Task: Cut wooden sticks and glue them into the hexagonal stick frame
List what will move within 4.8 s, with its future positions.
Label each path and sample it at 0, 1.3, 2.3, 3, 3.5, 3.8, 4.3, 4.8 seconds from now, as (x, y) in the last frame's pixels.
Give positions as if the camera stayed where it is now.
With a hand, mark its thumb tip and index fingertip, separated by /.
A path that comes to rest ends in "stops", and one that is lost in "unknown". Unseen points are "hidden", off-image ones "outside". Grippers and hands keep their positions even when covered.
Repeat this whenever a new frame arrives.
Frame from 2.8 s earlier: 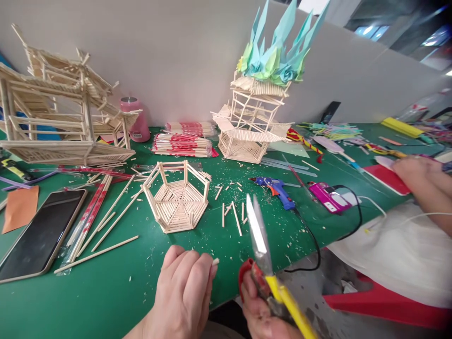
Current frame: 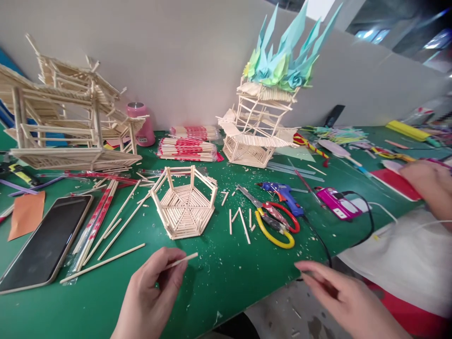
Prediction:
blue hot glue gun: (284, 194) (283, 192) (264, 234) (266, 241) (265, 241) (262, 237) (266, 234) (260, 253)
short wooden stick: (179, 262) (198, 258) (193, 250) (192, 252) (194, 253) (195, 252) (182, 254) (171, 253)
left hand: (186, 266)/(188, 265) (198, 252)/(204, 265) (195, 259)/(201, 265) (194, 259)/(204, 256) (194, 259)/(205, 258) (196, 259)/(206, 260) (181, 246)/(192, 250) (168, 245)/(177, 245)
right hand: (304, 280)/(294, 269) (288, 202)/(291, 199) (268, 259)/(258, 245) (269, 264)/(259, 254) (270, 264)/(261, 254) (267, 261)/(261, 257) (271, 257)/(266, 264) (263, 276)/(258, 279)

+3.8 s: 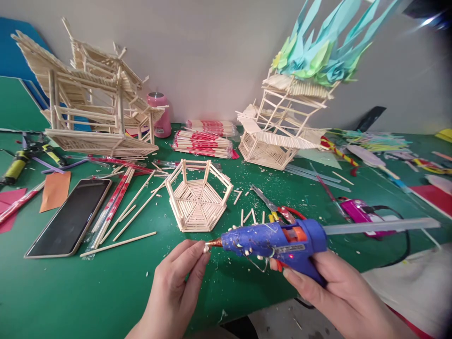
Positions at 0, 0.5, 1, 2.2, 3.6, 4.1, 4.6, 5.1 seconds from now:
blue hot glue gun: (280, 243) (286, 240) (276, 258) hidden hidden (309, 214) stops
short wooden stick: (206, 248) (194, 248) (182, 245) (182, 245) (181, 248) (193, 242) (200, 232) (204, 228)
left hand: (207, 254)/(217, 257) (193, 240)/(204, 245) (180, 237)/(189, 238) (182, 240)/(187, 236) (184, 248)/(189, 247) (195, 238)/(198, 265) (200, 228)/(205, 247) (203, 223)/(207, 237)
right hand: (284, 268)/(276, 263) (290, 265)/(281, 271) (279, 284)/(270, 286) unknown

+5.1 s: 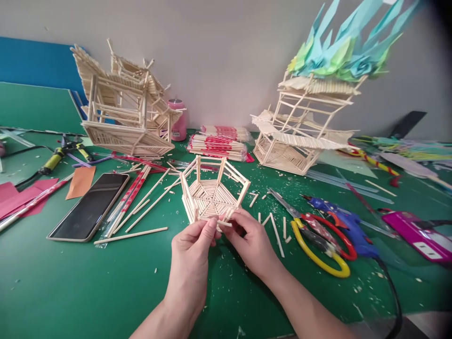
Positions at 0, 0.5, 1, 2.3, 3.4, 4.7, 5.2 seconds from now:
short wooden stick: (218, 222) (220, 222) (224, 212) (222, 206) stops
left hand: (218, 217)/(222, 233) (221, 215)/(229, 232) (224, 202)/(231, 226) (222, 199)/(229, 215) (221, 202)/(224, 207) stops
right hand: (221, 223)/(217, 222) (223, 222)/(221, 224) (227, 217)/(222, 214) (226, 216)/(221, 219) stops

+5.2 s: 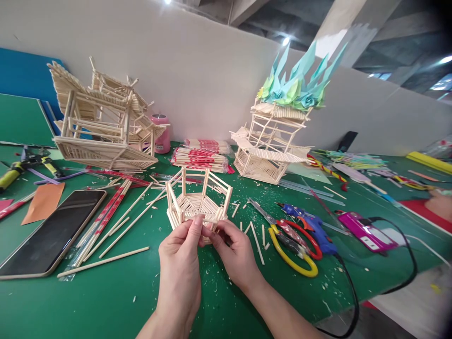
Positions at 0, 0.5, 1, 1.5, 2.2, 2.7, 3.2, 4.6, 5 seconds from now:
short wooden stick: (206, 220) (203, 218) (202, 218) (203, 221) (205, 222) (204, 222) (216, 189) hidden hidden
hexagonal stick frame: (198, 204) (197, 204) (198, 204) (198, 205) (199, 205) (198, 205) (204, 201) (209, 185) (210, 185)
left hand: (206, 215)/(209, 218) (204, 212)/(206, 218) (204, 212)/(205, 232) (205, 215)/(207, 235) (204, 218)/(209, 231) (205, 219)/(210, 230) (196, 212)/(194, 208) (217, 194)/(221, 196) (218, 195)/(221, 197)
right hand: (209, 229)/(203, 232) (208, 229)/(202, 231) (209, 228)/(203, 232) (209, 230)/(202, 233) (209, 230)/(203, 234) (210, 229)/(204, 233) (224, 209)/(218, 208) (218, 178)/(216, 191) (219, 180)/(221, 197)

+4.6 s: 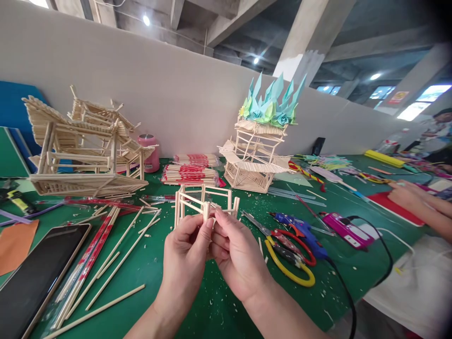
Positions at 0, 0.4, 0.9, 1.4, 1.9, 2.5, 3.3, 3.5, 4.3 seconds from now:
hexagonal stick frame: (206, 213) (206, 212) (207, 210) (207, 210) (205, 212) (198, 219) (198, 222) stops
left hand: (215, 221)/(218, 221) (216, 222)/(218, 222) (217, 220)/(219, 220) (215, 221)/(216, 219) (213, 219)/(214, 219) (188, 209)/(187, 211) (190, 214)/(186, 219) (193, 223)/(186, 218) (189, 224)/(182, 221)
right hand: (215, 207)/(213, 219) (215, 208)/(218, 224) (215, 208)/(215, 222) (216, 209)/(214, 220) (217, 213)/(210, 217) (219, 225)/(216, 217) (210, 226)/(207, 237) (212, 226)/(210, 237) (257, 247)/(269, 255)

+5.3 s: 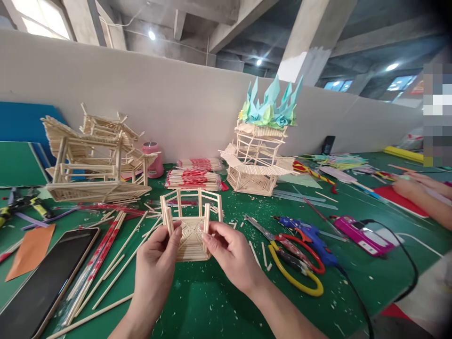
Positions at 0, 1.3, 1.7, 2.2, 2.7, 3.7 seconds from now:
hexagonal stick frame: (191, 227) (198, 223) (197, 223) (193, 237) (193, 237) (190, 233)
left hand: (184, 228)/(184, 225) (198, 225)/(200, 218) (195, 229)/(199, 217) (171, 285)/(170, 286) (182, 269)/(185, 279) (171, 258)/(171, 261)
right hand: (205, 232)/(201, 235) (206, 231)/(214, 252) (206, 233)/(213, 253) (213, 254)/(212, 268) (212, 258)/(206, 261) (236, 249)/(226, 237)

